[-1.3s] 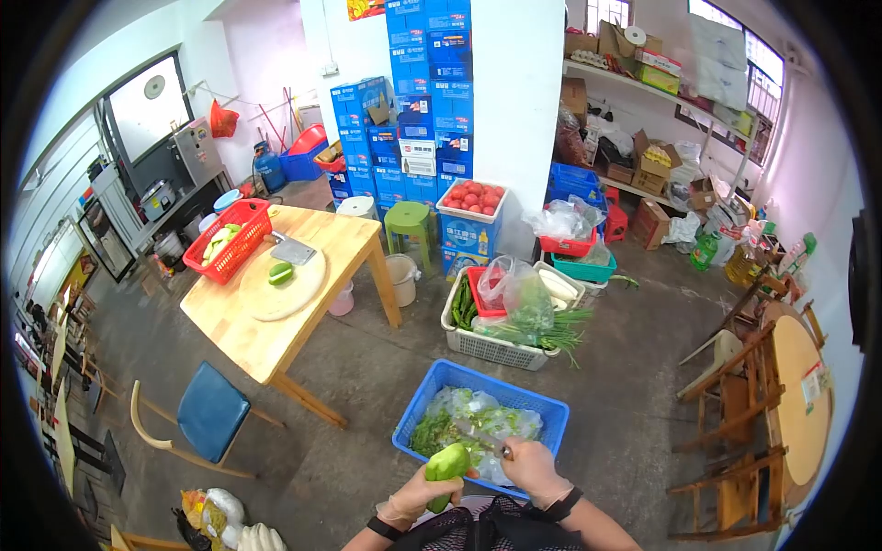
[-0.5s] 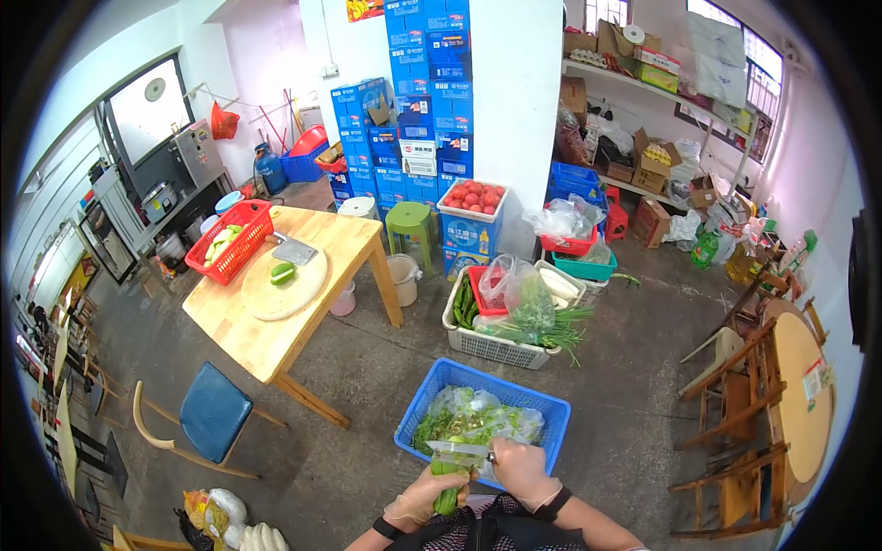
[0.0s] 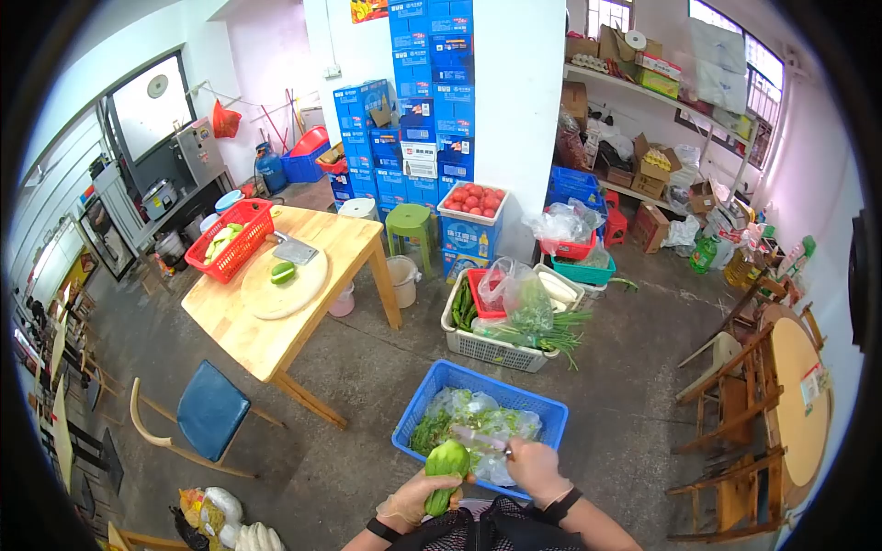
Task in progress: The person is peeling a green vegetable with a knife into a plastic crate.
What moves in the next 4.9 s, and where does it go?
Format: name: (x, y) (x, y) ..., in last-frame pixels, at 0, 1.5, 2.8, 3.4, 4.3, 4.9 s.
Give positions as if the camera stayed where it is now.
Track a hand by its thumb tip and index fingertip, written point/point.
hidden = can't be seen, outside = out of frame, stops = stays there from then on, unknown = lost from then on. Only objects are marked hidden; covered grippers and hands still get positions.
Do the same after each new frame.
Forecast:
green chayote: (445, 472) (450, 478) (448, 488) (443, 491) stops
metal peeling knife: (485, 442) (457, 466) (467, 464) (469, 460) (486, 451) (472, 454)
left hand: (459, 477)/(467, 461) (461, 481)/(467, 468) (451, 474)/(455, 456) (442, 480)/(454, 464) (426, 484)/(449, 471) (424, 482)/(450, 472)
right hand: (511, 451)/(514, 448) (491, 462)/(491, 463) (495, 466)/(498, 462) (495, 468)/(498, 465) (504, 459)/(505, 455) (494, 459)/(493, 454)

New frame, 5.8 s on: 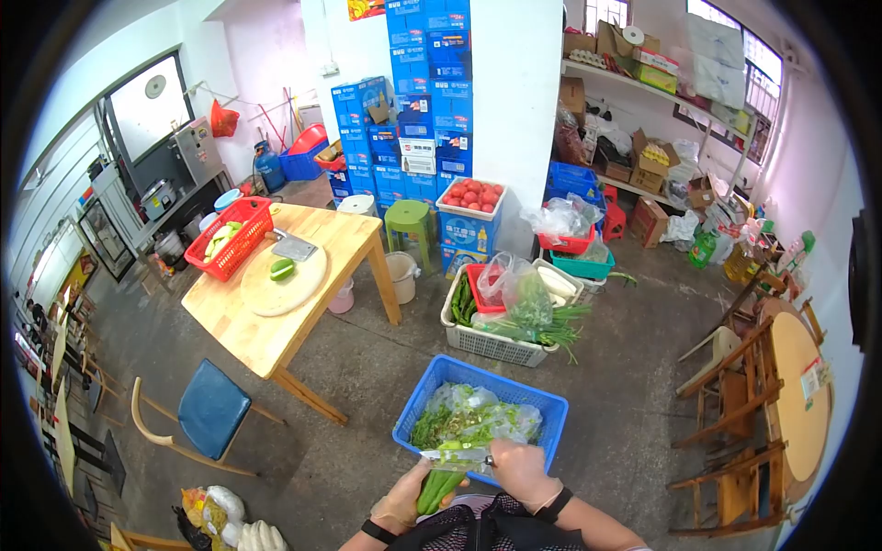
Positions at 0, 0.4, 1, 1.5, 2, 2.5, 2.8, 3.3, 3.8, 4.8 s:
green chayote: (442, 481) (440, 471) (439, 474) (435, 472) (447, 439) (475, 465) (472, 466) (446, 440) (450, 460) (449, 467)
metal peeling knife: (462, 457) (483, 443) (476, 449) (491, 436) (478, 436) (508, 438) (498, 438) (451, 452) (480, 435) (480, 445)
left hand: (426, 449)/(458, 461) (421, 444)/(456, 456) (424, 445)/(452, 472) (415, 446)/(448, 464) (436, 436)/(444, 420) (468, 468)/(489, 460) (476, 487)/(492, 459) (471, 471)/(461, 435) (464, 476)/(450, 440) (459, 489)/(452, 459)
right hand: (496, 455)/(497, 455) (510, 452)/(511, 449) (503, 450)/(505, 448) (494, 447)/(496, 439) (467, 473)/(463, 470) (501, 452)/(488, 437) (493, 449)/(478, 431) (481, 457)/(491, 451) (501, 444)/(510, 440) (505, 455)/(513, 452)

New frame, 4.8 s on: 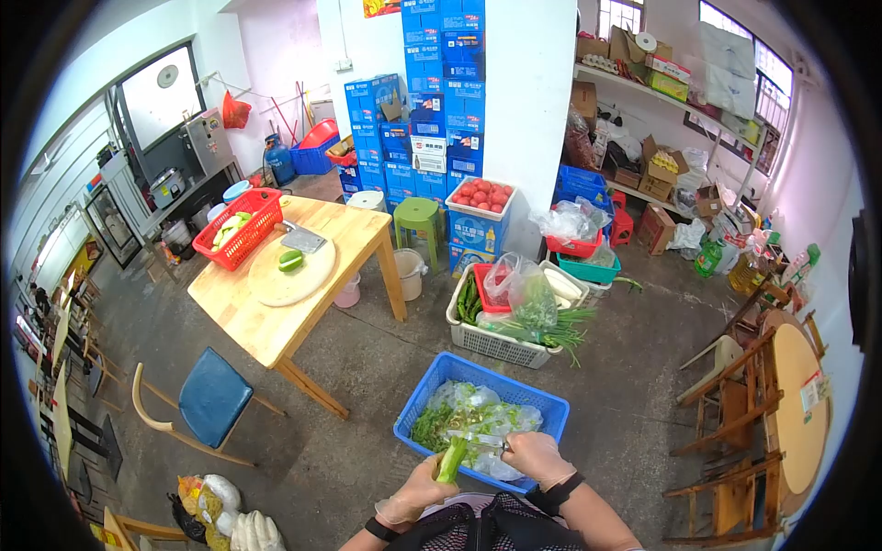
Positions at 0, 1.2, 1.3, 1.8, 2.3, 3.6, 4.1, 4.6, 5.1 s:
green chayote: (451, 461) (446, 464) (443, 468) (433, 465) (431, 455) (438, 475) (424, 481) (431, 468) (441, 475)
metal peeling knife: (482, 441) (462, 450) (470, 444) (473, 450) (444, 459) (448, 481) (461, 453) (434, 479) (489, 449)
left hand: (460, 484)/(454, 454) (460, 479)/(459, 463) (458, 480)/(457, 461) (443, 480)/(450, 461) (437, 478)/(447, 460) (424, 452)/(460, 452) (412, 455)/(447, 460) (417, 447)/(445, 452) (430, 451)/(461, 460)
right hand: (506, 452)/(514, 449) (482, 461)/(490, 460) (489, 454)/(496, 453) (486, 459)/(496, 459) (462, 466)/(472, 465) (475, 486)/(482, 482) (481, 464)/(488, 462) (457, 483)/(469, 481) (505, 457)/(513, 458)

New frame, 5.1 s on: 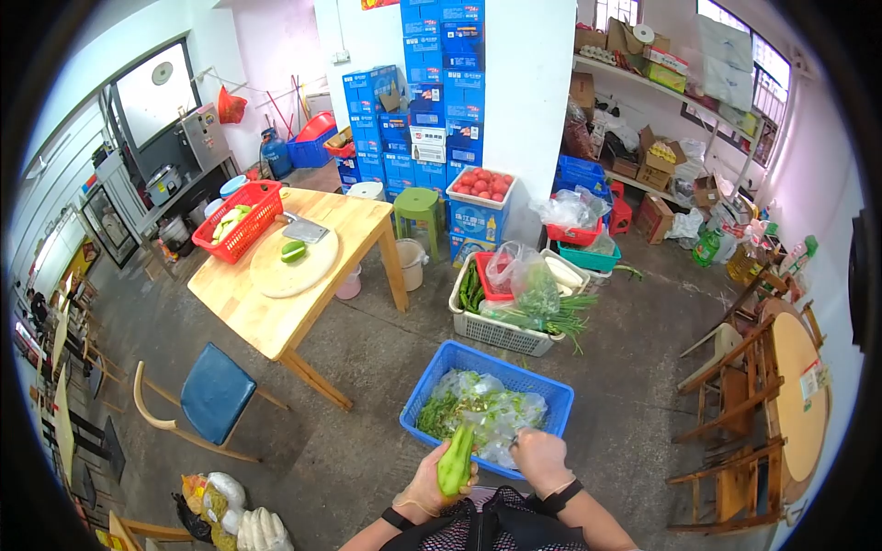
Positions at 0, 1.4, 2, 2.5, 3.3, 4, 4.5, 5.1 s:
metal peeling knife: (502, 434) (505, 426) (466, 462) (503, 430) (497, 440) (504, 424) (478, 452) (474, 466)
left hand: (443, 437)/(475, 445) (467, 466)/(480, 448) (442, 430)/(473, 428) (445, 436)/(479, 441) (452, 438)/(480, 438) (448, 431)/(476, 432) (452, 436)/(473, 438) (456, 436)/(475, 439)
right hand: (518, 441)/(526, 442) (520, 433)/(527, 434) (491, 465)/(501, 461) (514, 438)/(523, 436) (515, 448)/(522, 445) (518, 436)/(526, 437) (503, 459)/(509, 455) (506, 466)/(509, 464)

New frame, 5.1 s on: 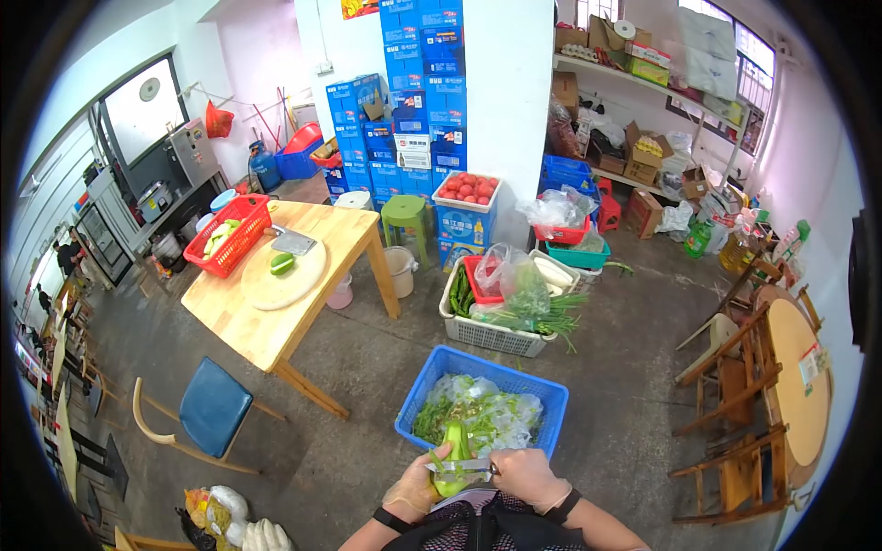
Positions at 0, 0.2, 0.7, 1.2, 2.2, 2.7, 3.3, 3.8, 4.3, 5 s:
metal peeling knife: (464, 468) (469, 461) (502, 424) (464, 465) (481, 435) (503, 418) (503, 433) (479, 438) (499, 433) (487, 430)
right hand: (496, 468)/(499, 465) (500, 465)/(503, 461) (523, 439)/(530, 439) (492, 467)/(497, 463) (500, 445)/(506, 442) (525, 433)/(531, 433) (516, 443)/(523, 441) (508, 449)/(514, 448) (515, 444)/(521, 441) (510, 443)/(518, 441)

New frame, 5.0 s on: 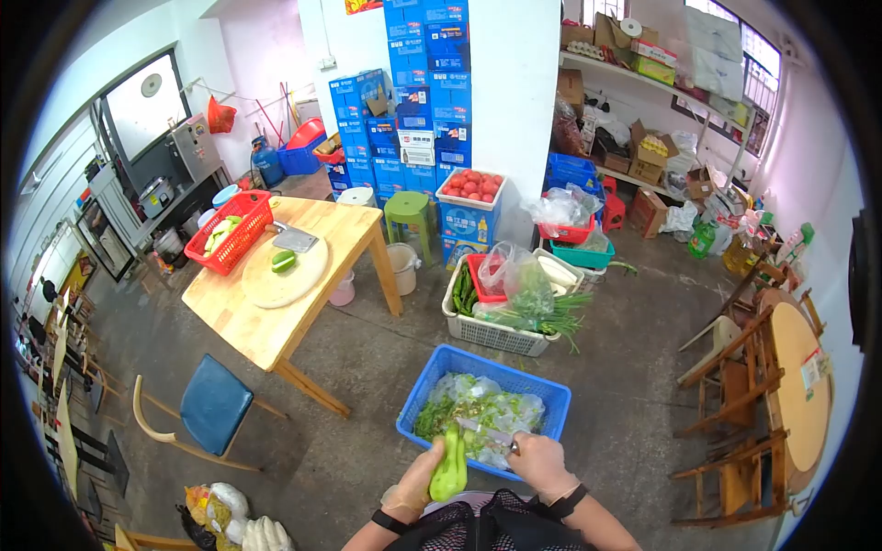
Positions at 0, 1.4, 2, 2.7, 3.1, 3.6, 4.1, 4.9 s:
metal peeling knife: (489, 434) (500, 451) (481, 458) (508, 442) (500, 439) (500, 436) (487, 440) (498, 440)
left hand: (442, 442)/(457, 443) (469, 480)/(465, 473) (467, 475)/(448, 469) (452, 471)/(440, 470) (453, 470)/(442, 467) (463, 478)/(456, 468) (461, 481)/(462, 463) (463, 475)/(453, 466)
right hand: (513, 448)/(521, 446) (513, 458)/(523, 457) (505, 464)/(512, 460) (527, 451)/(533, 451) (523, 453)/(530, 453) (516, 451)/(522, 449) (509, 454)/(513, 453) (518, 449)/(525, 449)

